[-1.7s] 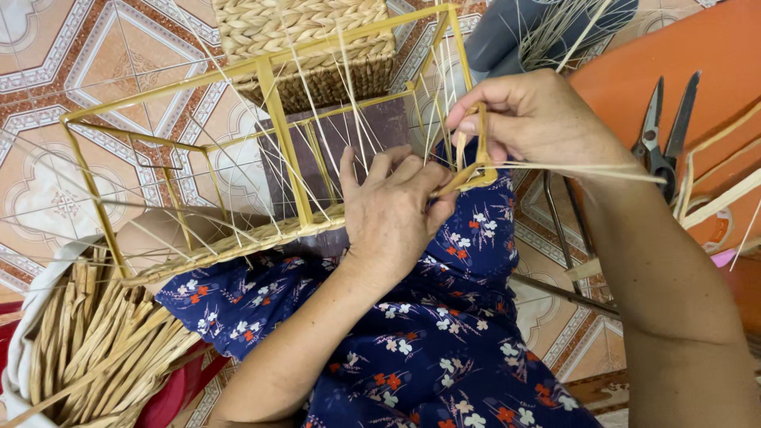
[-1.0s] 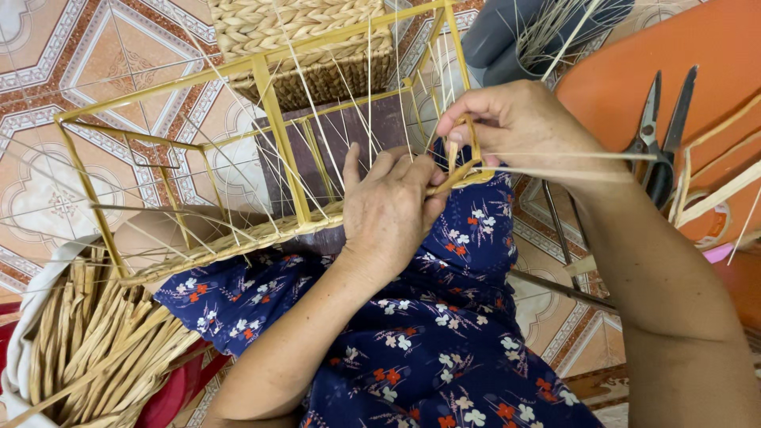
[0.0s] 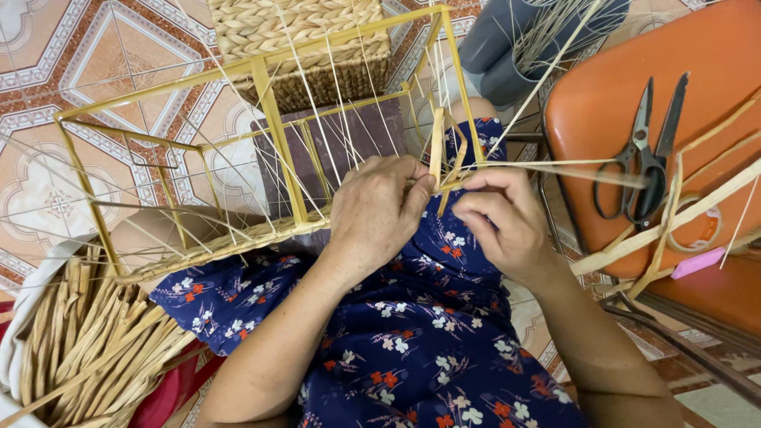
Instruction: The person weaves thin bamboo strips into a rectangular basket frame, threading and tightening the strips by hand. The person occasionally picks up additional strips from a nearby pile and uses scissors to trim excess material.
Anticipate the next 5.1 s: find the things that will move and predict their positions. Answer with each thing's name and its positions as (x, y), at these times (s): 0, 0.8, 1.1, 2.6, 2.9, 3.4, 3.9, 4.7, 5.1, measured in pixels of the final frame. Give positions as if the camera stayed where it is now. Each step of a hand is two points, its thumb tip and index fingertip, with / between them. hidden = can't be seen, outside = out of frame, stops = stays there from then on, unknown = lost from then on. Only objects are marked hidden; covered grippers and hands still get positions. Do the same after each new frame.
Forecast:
flat tan weaving strip: (442, 145) (466, 251) (484, 203) (492, 96) (470, 139) (450, 133) (445, 142) (473, 137) (471, 138)
left hand: (432, 182)/(421, 186) (439, 179)/(422, 187) (447, 197)/(456, 174) (448, 186)/(433, 185) (448, 193)/(435, 184) (452, 183)/(430, 191) (447, 177)/(436, 178) (448, 193)/(438, 175) (445, 196)/(435, 172)
right hand: (458, 212)/(456, 202) (497, 207)/(470, 206) (483, 217)/(468, 221) (501, 81)/(498, 71) (468, 128)/(454, 121) (456, 155)/(443, 146) (452, 166)/(448, 162) (460, 119)/(445, 117) (449, 124)/(440, 123)

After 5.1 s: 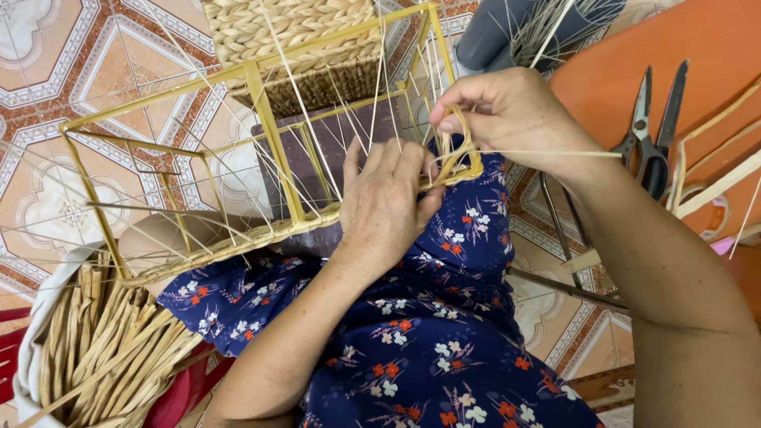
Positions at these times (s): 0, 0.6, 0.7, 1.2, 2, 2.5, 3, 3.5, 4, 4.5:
flat tan weaving strip: (463, 133) (448, 144) (447, 143) (464, 235) (506, 183) (434, 209) (474, 188) (462, 97) (479, 136) (475, 128)
left hand: (438, 192)/(426, 168) (440, 178)/(429, 177) (440, 176)/(430, 177) (445, 176)/(425, 180) (450, 211)/(444, 178) (443, 165)/(431, 178) (445, 161)/(432, 167) (464, 224)/(448, 192) (459, 188)/(448, 172) (457, 189)/(445, 170)
right hand: (440, 120)/(432, 119) (480, 170)/(484, 154) (458, 199)/(469, 183) (480, 284)/(494, 280) (526, 190)/(509, 191) (495, 150)/(479, 143) (460, 153)/(443, 143) (466, 71)/(454, 49) (481, 126)/(461, 116) (475, 128)/(457, 125)

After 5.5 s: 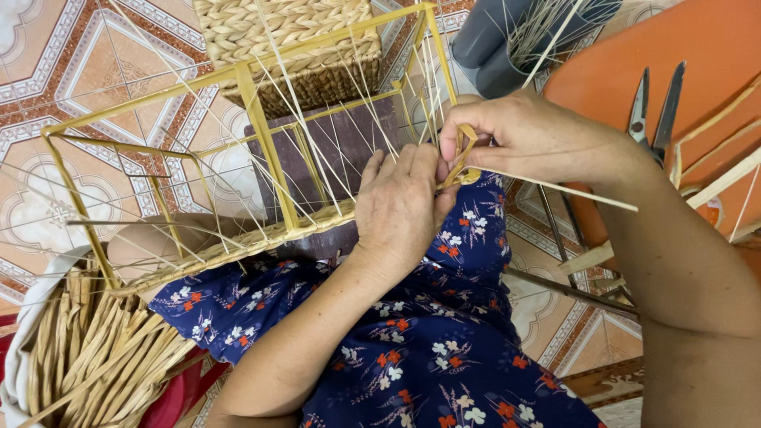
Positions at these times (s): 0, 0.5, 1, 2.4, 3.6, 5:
flat tan weaving strip: (464, 143) (457, 145) (456, 150) (472, 191) (490, 145) (461, 149)
left hand: (455, 187)/(434, 168) (454, 186)/(435, 166) (447, 191)/(441, 173) (459, 177)/(462, 171) (458, 191)/(447, 178) (454, 180)/(444, 174)
right hand: (458, 165)/(455, 158) (461, 171)/(452, 148) (468, 168)/(438, 129) (481, 203)/(467, 206) (477, 148)/(462, 142) (498, 158)/(498, 142)

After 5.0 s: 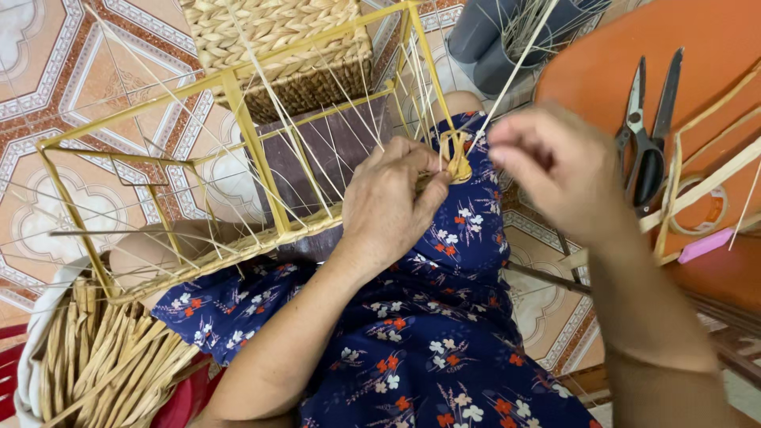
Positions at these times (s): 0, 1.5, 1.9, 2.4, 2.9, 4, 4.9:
flat tan weaving strip: (453, 149) (509, 159) (497, 115) (490, 148) (460, 159) (464, 162) (496, 211)
left hand: (447, 180)/(437, 174) (456, 197)/(453, 176) (460, 181)/(451, 176) (451, 182)/(441, 170) (451, 175)/(431, 165) (449, 183)/(442, 173) (451, 180)/(443, 172)
right hand: (490, 157)/(489, 141) (535, 145)/(527, 143) (507, 90)/(495, 63) (486, 143)/(476, 136) (459, 156)/(447, 149) (492, 152)/(477, 134) (524, 209)/(523, 184)

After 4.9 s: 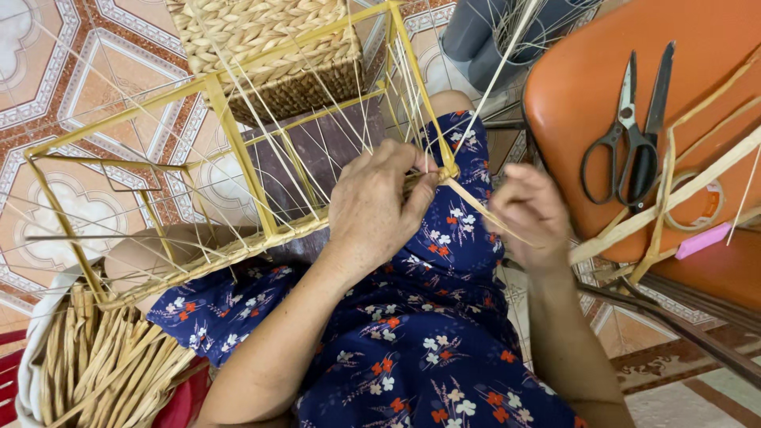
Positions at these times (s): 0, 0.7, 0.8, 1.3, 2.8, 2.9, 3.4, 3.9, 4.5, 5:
flat tan weaving strip: (482, 210) (446, 161) (441, 167) (445, 167) (449, 168) (452, 171) (459, 160) (451, 155) (450, 164) (451, 167)
left hand: (433, 181)/(425, 174) (437, 193)/(437, 170) (440, 187)/(434, 164) (435, 182)/(435, 168) (417, 192)/(424, 170) (417, 194)/(425, 170) (427, 188)/(423, 173) (428, 189)/(426, 168) (433, 172)/(431, 150) (443, 167)/(428, 167)
right hand: (509, 208)/(507, 183) (452, 138)/(450, 123) (427, 134)/(430, 107) (448, 145)/(435, 114) (472, 171)/(469, 161) (466, 169)/(465, 162) (467, 159)/(473, 153) (463, 151)/(465, 144) (459, 157)/(464, 143) (454, 157)/(451, 143)

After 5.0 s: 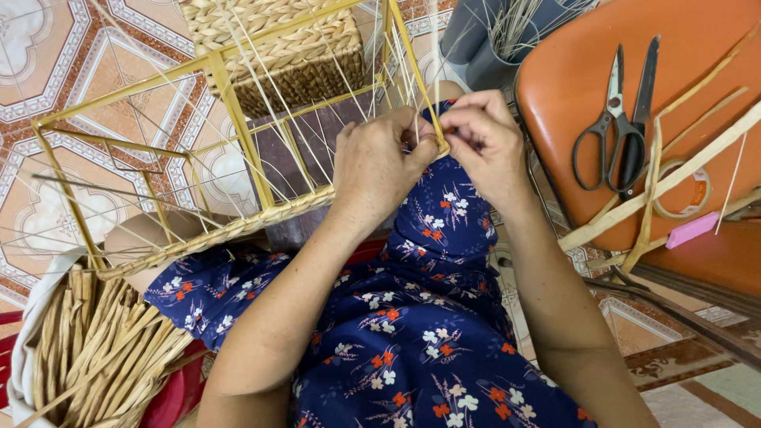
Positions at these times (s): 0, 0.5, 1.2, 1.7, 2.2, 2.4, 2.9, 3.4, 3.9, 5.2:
flat tan weaving strip: (444, 147) (462, 152) (439, 161) (433, 191) (438, 175) (439, 176) (442, 171) (437, 172) (436, 158) (430, 164)
left hand: (435, 142)/(420, 143) (432, 138)/(419, 142) (422, 167)/(413, 152) (419, 170)/(414, 157) (417, 171)/(411, 159) (418, 173)/(411, 159) (425, 163)/(414, 158) (424, 171)/(417, 160) (414, 146)/(422, 151) (422, 159)/(430, 152)
right hand: (447, 138)/(443, 123) (475, 155)/(473, 151) (449, 182)/(445, 170) (440, 189)/(448, 179) (451, 187)/(458, 186) (454, 185)/(459, 184) (443, 184)/(459, 179) (444, 168)/(450, 155) (439, 161)/(440, 154) (434, 185)/(433, 161)

